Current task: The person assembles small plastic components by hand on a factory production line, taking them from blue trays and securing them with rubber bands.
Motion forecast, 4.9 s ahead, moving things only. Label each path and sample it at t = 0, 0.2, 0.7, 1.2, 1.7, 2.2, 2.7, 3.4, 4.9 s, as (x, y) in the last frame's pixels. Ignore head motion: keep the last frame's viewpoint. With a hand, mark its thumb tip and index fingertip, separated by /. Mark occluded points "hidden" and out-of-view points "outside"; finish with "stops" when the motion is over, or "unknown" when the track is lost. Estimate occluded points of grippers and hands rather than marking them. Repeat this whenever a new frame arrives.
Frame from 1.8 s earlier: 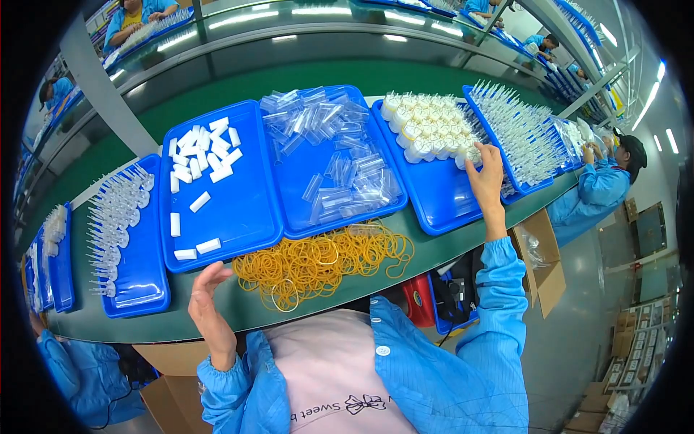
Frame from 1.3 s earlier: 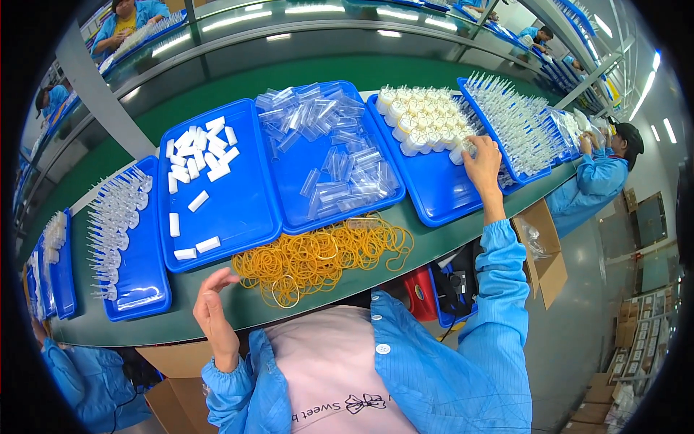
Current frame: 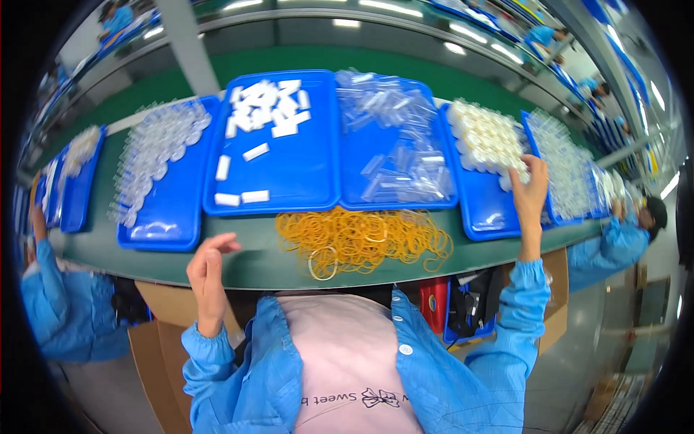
white round base with prongs: (127, 217) (127, 217) (128, 216) (118, 217) (137, 214) (153, 218) (192, 236) (273, 259) (307, 256)
white plastic sleeve: hidden hidden hidden hidden hidden hidden hidden (333, 214) (365, 173)
left hand: (212, 248)/(231, 238) (166, 236)/(176, 225) (145, 224)/(134, 208) (116, 220)/(114, 217) (139, 219)/(132, 204) (155, 223)/(147, 206) (195, 244)/(188, 225) (277, 271)/(273, 252) (304, 266)/(307, 253)
right hand: (514, 172)/(523, 160) (463, 152)/(470, 136) (267, 125)/(264, 98) (286, 146)/(273, 126) (308, 201)/(274, 171) (304, 196)/(278, 173) (306, 200)/(290, 179) (352, 220)/(320, 204) (362, 165)/(348, 166)

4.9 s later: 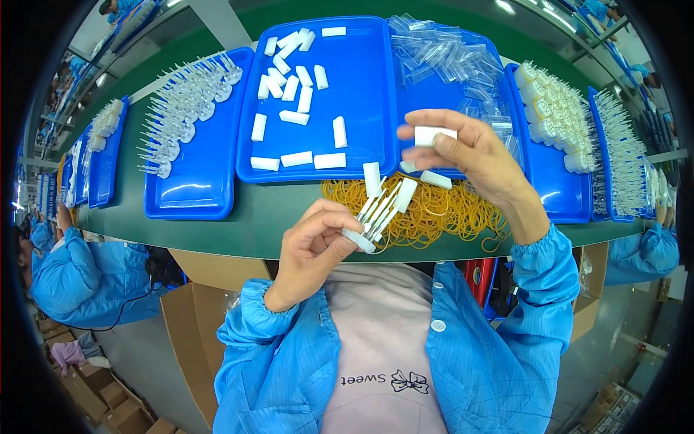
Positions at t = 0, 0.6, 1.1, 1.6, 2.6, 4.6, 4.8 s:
white round base with prongs: (361, 237) (368, 248) (370, 251) (378, 248) (377, 245) (374, 246) (373, 238)
white plastic sleeve: (435, 137) (421, 179) (426, 190) (419, 208) (400, 233) hidden hidden
white plastic sleeve: (410, 165) (410, 165) (410, 165) (410, 165) (410, 165) (393, 243) (394, 223)
left hand: (355, 242)/(359, 227) (362, 255)/(369, 239) (364, 255)/(366, 246) (372, 252)/(379, 239) (372, 249)/(364, 211) (368, 243)/(369, 223) (364, 241)/(362, 220)
right hand: (433, 128)/(413, 126) (425, 138)/(420, 172) (421, 146)/(418, 184) (409, 172)/(418, 190) (414, 222)/(409, 220) (390, 210)/(393, 207) (404, 199)/(405, 182)

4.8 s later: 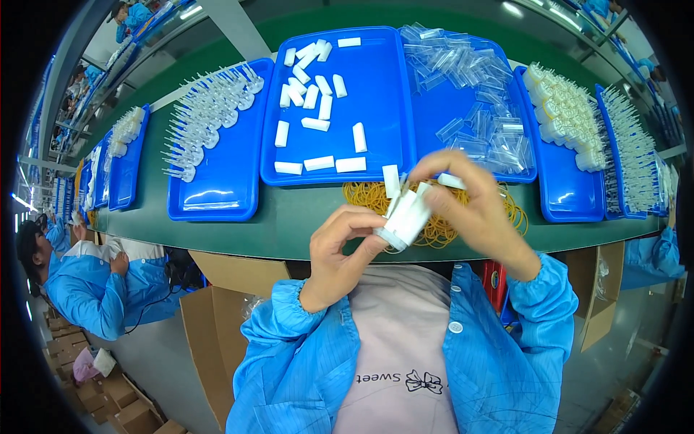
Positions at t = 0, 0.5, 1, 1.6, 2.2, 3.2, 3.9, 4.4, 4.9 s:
white round base with prongs: (393, 237) (382, 228) (401, 252) (411, 254) (402, 255) (357, 225) (359, 225) (365, 236) (364, 233)
white plastic sleeve: (451, 181) (453, 168) (439, 198) (439, 212) (423, 241) hidden hidden hidden hidden
white plastic sleeve: (360, 137) (360, 137) (360, 137) (360, 137) (360, 137) (351, 130) (362, 147) (379, 183) (377, 219)
left hand: (384, 240)/(383, 219) (376, 231)/(378, 217) (390, 256)/(402, 247) (395, 269)/(418, 257) (398, 257)/(396, 232) (349, 230)/(351, 218) (354, 232)/(357, 219) (358, 245)/(364, 238) (354, 235)/(349, 220)
right hand: (422, 197)/(421, 182) (456, 177)/(457, 165) (443, 189)/(428, 193) (447, 201)/(430, 204) (424, 226)/(423, 229) (349, 142)/(351, 131) (344, 128)/(332, 137) (375, 166)/(366, 167) (361, 198)/(365, 195)

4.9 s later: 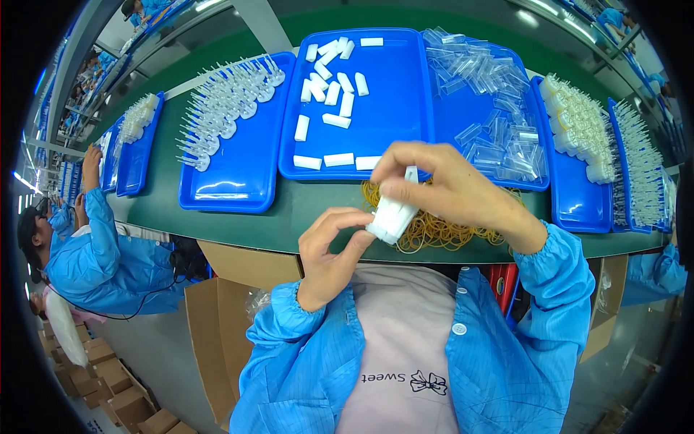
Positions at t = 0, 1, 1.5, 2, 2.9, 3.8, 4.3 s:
white round base with prongs: (383, 231) (388, 233) (404, 256) (403, 261) (410, 253) (369, 229) (382, 227)
white plastic sleeve: (411, 177) (396, 169) (429, 193) (433, 208) (424, 238) hidden hidden
left hand: (372, 232)/(369, 217) (377, 236)/(381, 228) (388, 262)/(402, 256) (391, 279)/(408, 272) (402, 265)/(393, 227) (352, 215)/(375, 190) (390, 235)/(387, 198)
right hand: (385, 195)/(388, 193) (395, 158)/(388, 151) (426, 182)/(422, 173) (432, 196)/(437, 184) (427, 239)/(426, 233) (466, 155)/(461, 149) (438, 187)/(439, 149)

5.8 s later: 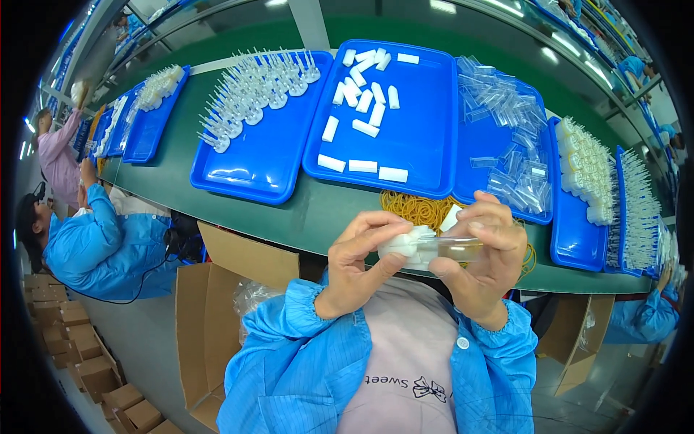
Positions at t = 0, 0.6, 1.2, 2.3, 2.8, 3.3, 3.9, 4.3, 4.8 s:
white round base with prongs: (395, 248) (394, 250) (393, 251) (401, 249) (397, 226) (411, 237) (412, 243) (411, 229) (398, 223)
clear plastic tube: (451, 248) (439, 249) (441, 249) (432, 249) (458, 216) (452, 244) (439, 232) (430, 221) hidden
left hand: (402, 256)/(404, 227) (400, 257)/(404, 227) (405, 260)/(407, 233) (402, 254)/(403, 232) (387, 228)/(396, 204) (409, 253)/(408, 218) (410, 256)/(409, 223) (410, 240)/(409, 209) (390, 226)/(396, 198)
right hand: (420, 271)/(466, 230) (420, 273)/(458, 233) (433, 267)/(467, 235) (421, 264)/(443, 242) (458, 226)/(470, 204) (470, 244)/(480, 241) (447, 242)/(457, 235) (446, 225)/(450, 217) (487, 186)/(486, 173)

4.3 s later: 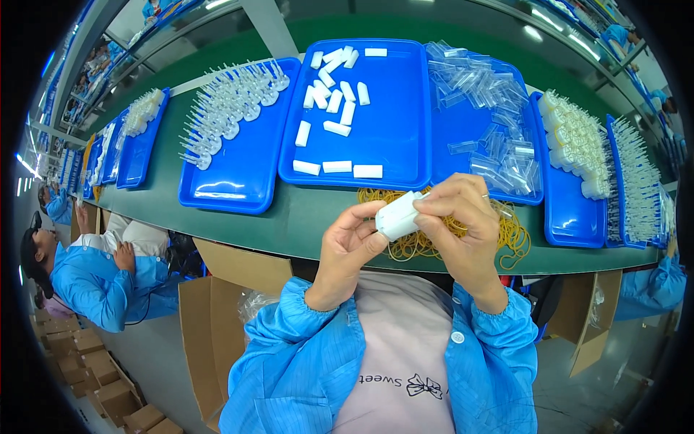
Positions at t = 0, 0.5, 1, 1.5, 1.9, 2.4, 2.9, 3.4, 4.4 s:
white round base with prongs: (387, 225) (373, 220) (374, 220) (371, 219) (370, 223) (374, 231) (371, 232) (368, 235) (373, 240)
clear plastic tube: (463, 148) (463, 148) (454, 150) (439, 155) (442, 184) (445, 180) (425, 189) (424, 209) (429, 220)
left hand: (386, 236)/(384, 205) (363, 224)/(370, 195) (365, 227)/(371, 197) (360, 224)/(369, 193) (355, 227)/(368, 196) (361, 235)/(376, 204) (378, 248)/(365, 207) (378, 254)/(368, 215) (387, 239)/(389, 221)
right hand: (419, 218)/(422, 208) (466, 172)/(463, 158) (455, 149)/(444, 131) (455, 157)/(442, 130) (459, 187)/(450, 154) (465, 183)/(456, 149) (435, 196)/(428, 163) (433, 222)/(432, 184) (441, 234)/(440, 201)

